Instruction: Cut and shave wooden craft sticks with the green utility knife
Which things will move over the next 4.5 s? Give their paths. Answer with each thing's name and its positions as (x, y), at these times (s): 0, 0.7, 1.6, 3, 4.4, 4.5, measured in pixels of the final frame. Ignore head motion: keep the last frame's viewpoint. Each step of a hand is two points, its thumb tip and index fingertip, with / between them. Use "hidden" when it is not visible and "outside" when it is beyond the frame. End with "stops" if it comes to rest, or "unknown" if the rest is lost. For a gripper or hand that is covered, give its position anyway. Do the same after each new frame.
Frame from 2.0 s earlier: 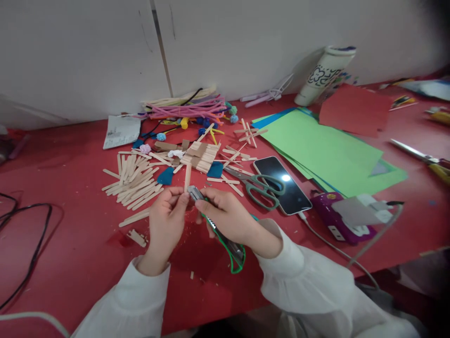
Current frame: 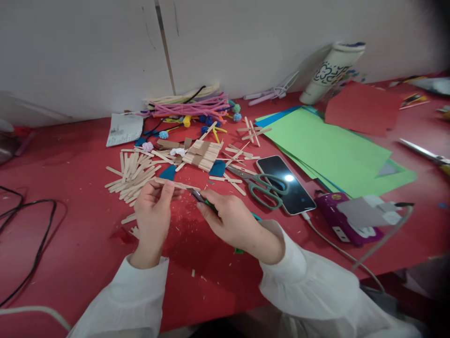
green utility knife: (217, 217) (216, 220) (217, 229) (216, 225) (214, 208) (214, 208)
wooden craft stick: (172, 184) (175, 186) (173, 186) (172, 187) (187, 189) (186, 192)
left hand: (172, 181)/(170, 186) (176, 183)/(174, 187) (172, 182)/(171, 188) (175, 184)/(174, 189) (185, 194)/(186, 199) (183, 196)/(185, 202)
right hand: (202, 206)/(195, 203) (200, 204)/(191, 200) (195, 202)/(190, 206) (196, 203)/(188, 204) (200, 204)/(211, 208) (200, 204)/(211, 209)

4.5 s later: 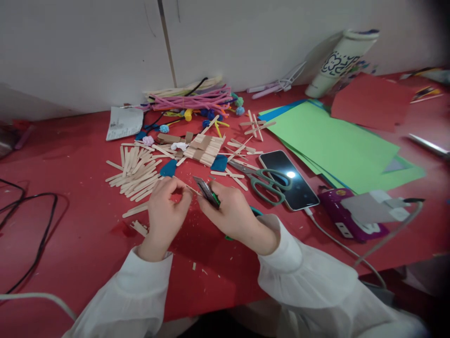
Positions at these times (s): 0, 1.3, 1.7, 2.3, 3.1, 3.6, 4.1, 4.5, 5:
green utility knife: (216, 203) (219, 198) (215, 203) (216, 206) (230, 219) (222, 211) (224, 212) (225, 216) (228, 221)
wooden craft stick: (187, 186) (177, 173) (187, 175) (188, 175) (194, 175) (190, 175) (193, 175) stops
left hand: (185, 190)/(186, 196) (185, 183)/(192, 185) (192, 190)/(195, 199) (192, 190)/(194, 201) (196, 191)/(196, 204) (194, 188)/(196, 198) stops
right hand: (202, 198)/(213, 203) (206, 188)/(211, 198) (203, 199)/(208, 205) stops

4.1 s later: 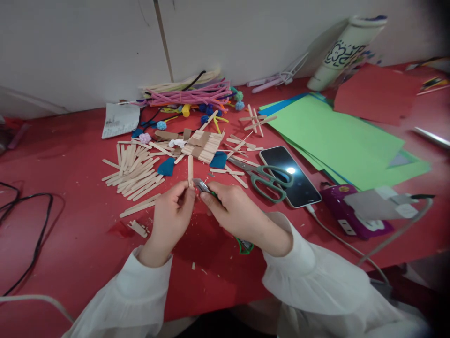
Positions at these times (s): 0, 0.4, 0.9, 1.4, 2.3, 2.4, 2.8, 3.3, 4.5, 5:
green utility knife: (223, 211) (224, 216) (227, 220) (225, 222) (223, 221) (220, 217) (223, 212) (221, 213) (225, 220) (225, 219)
right hand: (204, 195)/(212, 205) (204, 196)/(210, 206) (202, 195)/(203, 204) (201, 194)/(203, 206) (201, 193)/(203, 204) (201, 194)/(205, 204) (204, 191)/(212, 203) (202, 196)/(211, 205) (203, 193)/(206, 204) (204, 193)/(207, 202)

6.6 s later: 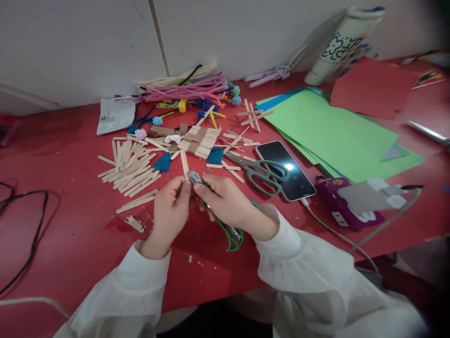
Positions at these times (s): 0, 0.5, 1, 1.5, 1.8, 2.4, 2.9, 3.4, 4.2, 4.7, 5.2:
green utility knife: (215, 208) (212, 201) (221, 211) (218, 212) (220, 183) (215, 183) (216, 184) (218, 185) (220, 189) (220, 198) (224, 191)
wooden craft stick: (186, 168) (187, 167) (188, 168) (184, 169) (192, 169) (197, 175) (199, 177) (192, 171) (191, 164) (193, 165) (203, 175)
left hand: (191, 181)/(193, 190) (189, 182)/(192, 192) (189, 183)/(191, 193) (185, 182)/(189, 190) (194, 186)/(198, 187) (196, 190)/(197, 198) (198, 192)/(197, 202) (197, 185)/(200, 188) (191, 182)/(193, 183) (187, 181)/(189, 182) (202, 189)/(201, 192)
right hand: (196, 186)/(203, 198) (198, 190)/(200, 194) (200, 188)/(202, 198) (198, 184)/(202, 197) (202, 180)/(204, 176) (203, 183)/(206, 186) (204, 180)/(209, 185) (206, 180)/(213, 188) (203, 178)/(210, 180) (201, 185)/(210, 192) (200, 180)/(207, 183)

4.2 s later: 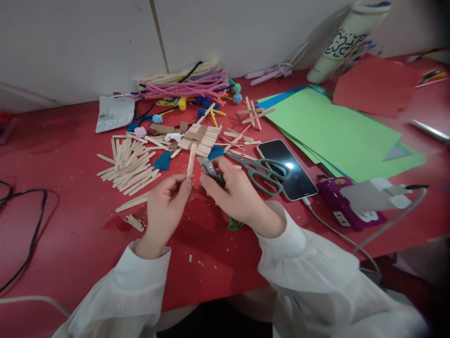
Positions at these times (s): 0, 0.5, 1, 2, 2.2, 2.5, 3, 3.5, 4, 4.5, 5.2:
green utility knife: (221, 188) (220, 197) (224, 190) (215, 204) (215, 203) (214, 206) (210, 203) (209, 205) (209, 204) (207, 202) (220, 222)
wooden craft stick: (191, 162) (193, 163) (204, 174) (181, 189) (180, 188) (184, 191) (186, 193) stops
left hand: (191, 181)/(193, 182) (187, 180)/(189, 181) (202, 188)/(201, 191) (177, 175)/(182, 175) (174, 173)/(181, 176) (178, 174)/(184, 179) (182, 177)/(188, 183) stops
right hand: (203, 177)/(210, 178) (201, 184)/(211, 191) (200, 178)/(207, 182) (201, 200)/(203, 199) (203, 201)/(205, 201) (201, 202)/(202, 203) (207, 202)/(206, 202) (209, 204)/(207, 205) (211, 203)/(208, 206) (208, 202)/(207, 206) (199, 202)/(202, 211)

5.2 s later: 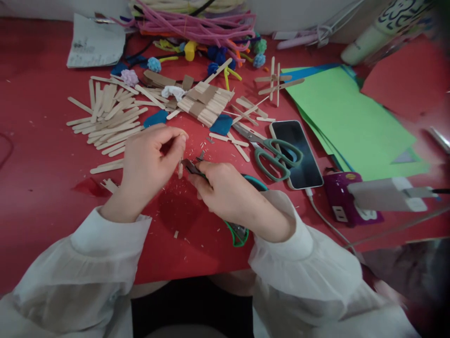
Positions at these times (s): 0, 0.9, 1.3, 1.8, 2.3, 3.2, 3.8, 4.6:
green utility knife: (214, 200) (212, 194) (210, 179) (207, 177) (205, 174) (203, 173) (208, 180) (195, 170)
wooden craft stick: (181, 164) (185, 153) (182, 152) (183, 156) (184, 156) (181, 153) (182, 151) (178, 145)
left hand: (180, 138)/(187, 147) (181, 139)/(189, 141) (176, 134)/(183, 135) (177, 136)/(186, 132) (180, 136)/(189, 138) (174, 132)/(184, 136) (173, 129)/(183, 136) (171, 129)/(181, 135)
right hand: (193, 175)/(195, 185) (202, 174)/(200, 181) (204, 173)/(203, 174) (206, 174)/(202, 173) (204, 173)/(203, 176) (202, 172)/(200, 175) (198, 170)/(197, 173) (202, 171)/(198, 167)

